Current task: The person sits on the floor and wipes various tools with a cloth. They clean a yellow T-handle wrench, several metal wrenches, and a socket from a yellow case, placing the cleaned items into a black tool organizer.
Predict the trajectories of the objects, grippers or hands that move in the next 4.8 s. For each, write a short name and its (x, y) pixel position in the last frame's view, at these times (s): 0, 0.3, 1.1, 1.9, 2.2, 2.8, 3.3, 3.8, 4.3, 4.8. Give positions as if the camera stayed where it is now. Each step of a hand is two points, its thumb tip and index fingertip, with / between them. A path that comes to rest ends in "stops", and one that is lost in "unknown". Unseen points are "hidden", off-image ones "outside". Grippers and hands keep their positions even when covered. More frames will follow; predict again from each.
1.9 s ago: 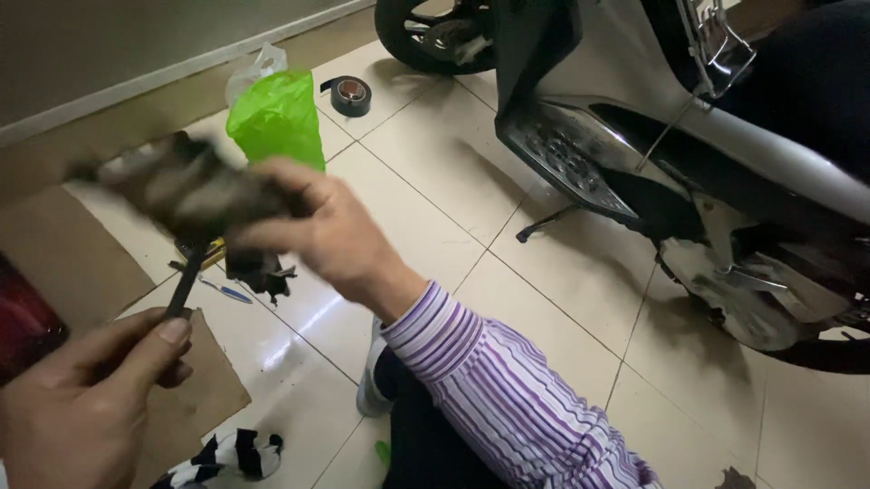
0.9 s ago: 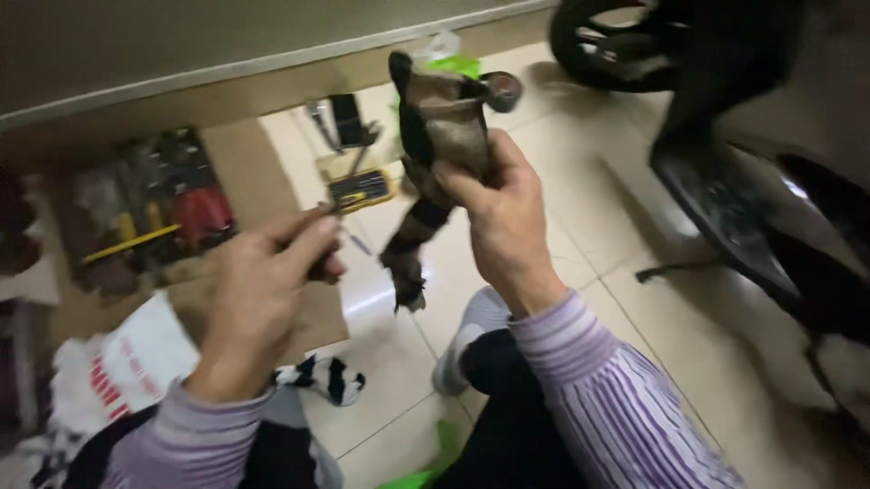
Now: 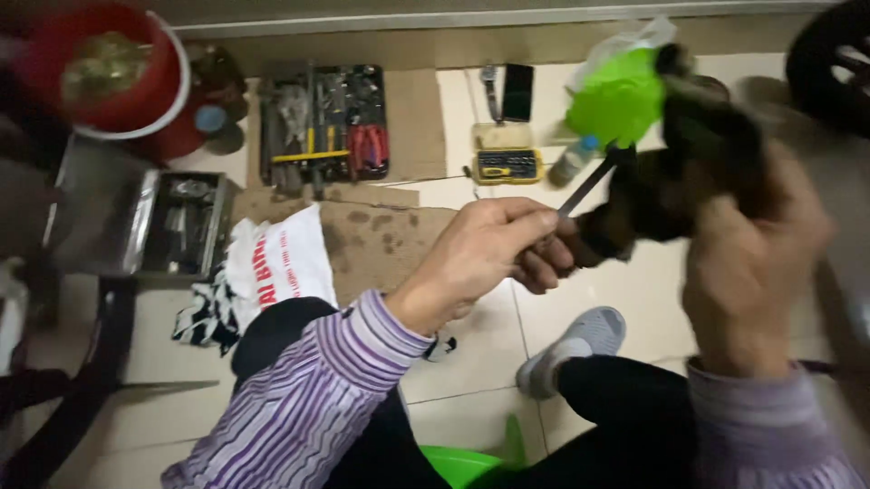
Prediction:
dirty dark striped cloth: (687, 170) hidden hidden hidden (585, 250) (538, 288) (538, 292) (536, 287) (527, 271) (525, 263)
metal open-end wrench: (587, 186) (493, 100) (348, 105) hidden hidden hidden hidden hidden hidden hidden
blue and white toothbrush: (484, 212) (484, 212) (484, 212) (484, 212) (484, 212) (473, 189) (355, 114) (337, 118) (340, 135) (340, 135)
left hand: (551, 213)/(568, 224) (461, 146)/(484, 156) (337, 125)/(334, 130) (365, 129)/(339, 122) (479, 208)/(462, 217) (485, 196)/(479, 211) (374, 145)/(362, 157) (347, 139)/(323, 139) (381, 155)/(363, 152) (436, 274)/(431, 272)

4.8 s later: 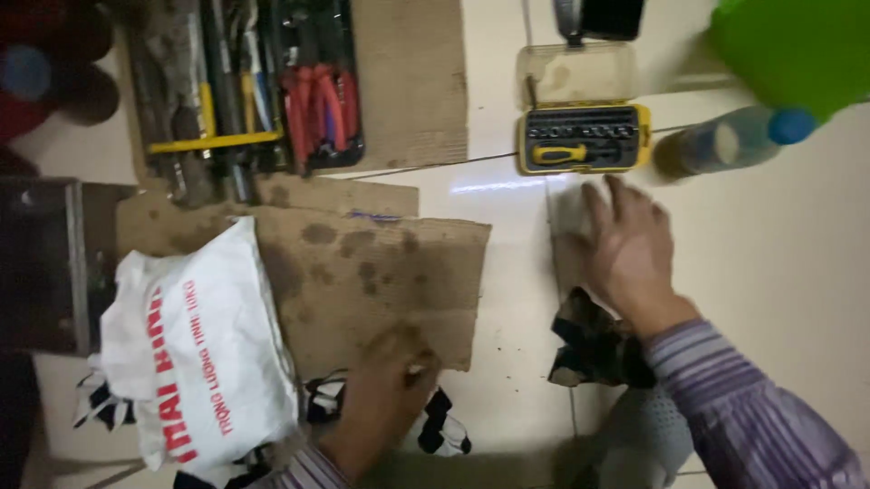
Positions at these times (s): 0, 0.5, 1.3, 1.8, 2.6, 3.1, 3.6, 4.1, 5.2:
dirty dark striped cloth: (593, 346) (593, 346) (578, 340) (582, 337) (582, 338) (582, 338) (584, 340) (580, 339) (621, 294)
yellow socket case with clear lid: (580, 114) (581, 123) (536, 249) (536, 249) (536, 249) (542, 243) (544, 249) (535, 254) (538, 246)
dark metal extension bit: (530, 91) (530, 91) (530, 91) (482, 218) hidden hidden hidden hidden hidden
left hand: (435, 364)/(427, 356) (443, 375)/(432, 372) (471, 288)/(461, 297) (490, 236)/(467, 234) (523, 267)/(505, 261) (523, 304)/(511, 298) (512, 320)/(509, 301) (481, 319)/(474, 301) (518, 305)/(506, 291)
right hand: (574, 241)/(590, 187) (587, 210)/(581, 180) (559, 355)/(572, 317) (590, 374)/(590, 322) (596, 366)/(592, 323) (603, 371)/(594, 322) (589, 376)/(595, 317) (590, 385)/(595, 316) (578, 319)/(596, 287)

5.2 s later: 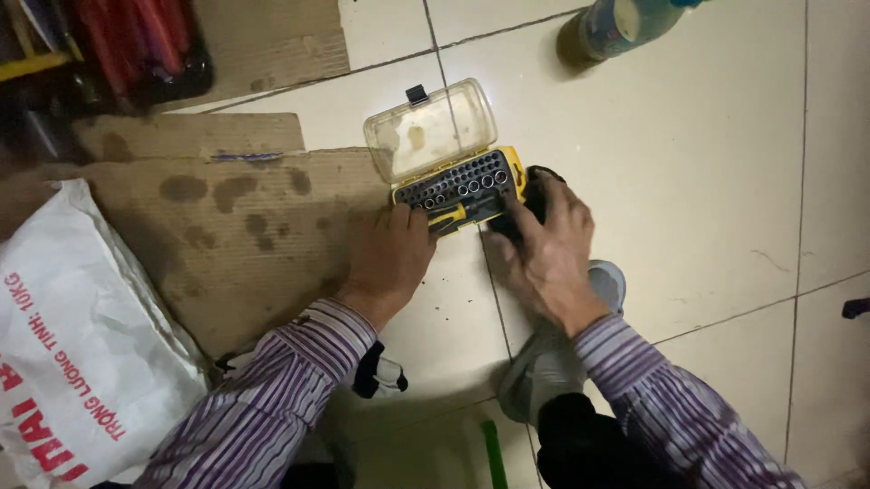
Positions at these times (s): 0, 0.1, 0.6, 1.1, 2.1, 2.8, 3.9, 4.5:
dirty dark striped cloth: (533, 201) (533, 203) (529, 209) (505, 218) (534, 218) (475, 280) (493, 261) (491, 284)
yellow and black ratchet screwdriver: (461, 212) (461, 212) (460, 210) (455, 215) (442, 249) (442, 288) (455, 288) (444, 300)
left hand: (434, 232)/(419, 219) (435, 231)/(420, 219) (430, 235)/(423, 232) (418, 241)/(421, 241) (446, 259)/(440, 271) (457, 282)/(436, 292) (446, 285)/(455, 281) (448, 307)/(443, 306)
right hand: (495, 235)/(508, 198) (486, 229)/(505, 194) (462, 228)/(490, 184) (485, 214)/(501, 198) (530, 263)/(545, 212) (482, 288)/(470, 263) (508, 282)/(503, 250) (479, 290)/(472, 259)

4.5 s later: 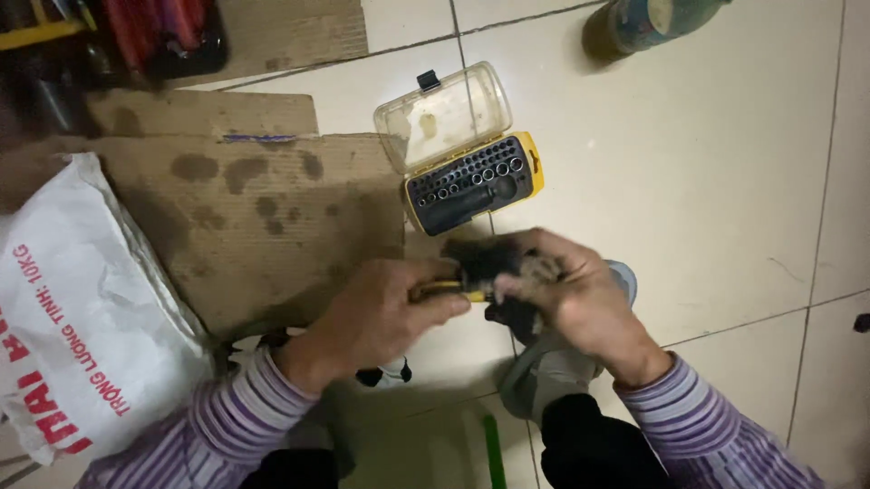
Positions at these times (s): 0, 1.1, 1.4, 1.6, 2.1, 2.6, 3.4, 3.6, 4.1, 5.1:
dirty dark striped cloth: (510, 278) (528, 246) (486, 249) (504, 271) (471, 283) (551, 185) (491, 160) (526, 156) (549, 149) (463, 163)
yellow and black ratchet screwdriver: (462, 292) (448, 245) (449, 275) (463, 295) (441, 274) (427, 257) (394, 192) (400, 192) (400, 196) (401, 200)
left hand: (466, 299)/(460, 298) (461, 261)/(453, 234) (485, 280)/(470, 260) (466, 303)/(476, 290) (489, 291)/(483, 251) (433, 244)/(439, 240) (430, 205)/(413, 192) (435, 204)/(418, 191) (433, 209)/(428, 193) (430, 210)/(422, 197)
right hand: (497, 283)/(491, 251) (522, 248)/(523, 216) (471, 284)/(474, 250) (499, 284)/(500, 251) (469, 326)/(456, 286) (530, 193)/(542, 172) (487, 198)/(476, 167) (513, 180)/(521, 149) (538, 173)/(543, 145) (471, 196)/(456, 168)

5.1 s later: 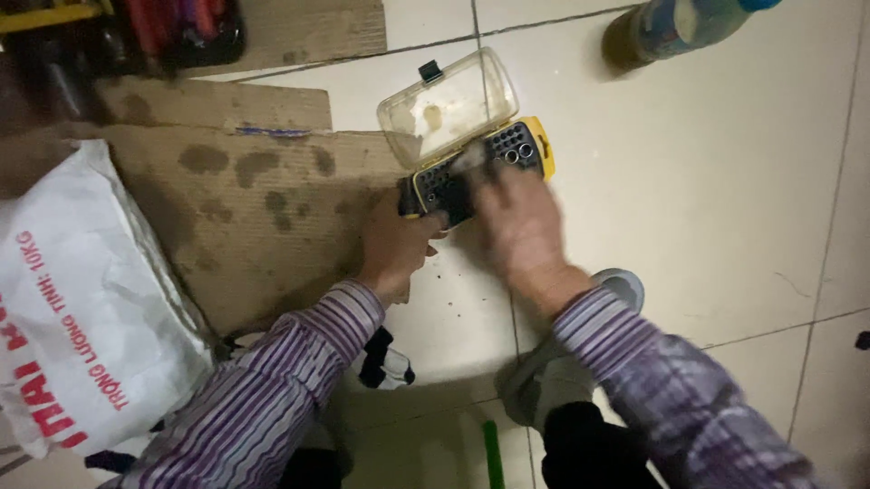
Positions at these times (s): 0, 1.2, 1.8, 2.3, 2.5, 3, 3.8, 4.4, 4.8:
dirty dark striped cloth: (476, 166) (543, 264) stops
yellow socket case with clear lid: (464, 141) (474, 153) (476, 153) (474, 153) (474, 151) (472, 152) (478, 156) stops
yellow and black ratchet screwdriver: (409, 201) (405, 200) hidden hidden hidden hidden hidden (473, 244) (439, 254)
small chrome socket: (525, 151) (525, 151) hidden hidden hidden hidden (569, 180) (590, 207) (560, 240)
left hand: (439, 211)/(430, 198) (443, 203)/(411, 180) (457, 207)/(459, 179) (459, 203)/(456, 187) (469, 201)/(460, 193) (459, 204)/(455, 188) (470, 205)/(463, 172) (464, 259)/(479, 244) (523, 275)/(519, 238)
right hand: (482, 200)/(467, 170) (527, 217)/(550, 177) (536, 187)/(537, 171) (526, 190)/(539, 180) (525, 187)/(539, 181) (527, 190)/(542, 178) (564, 194)/(568, 175) (583, 214)/(564, 217) (557, 245)/(548, 260)

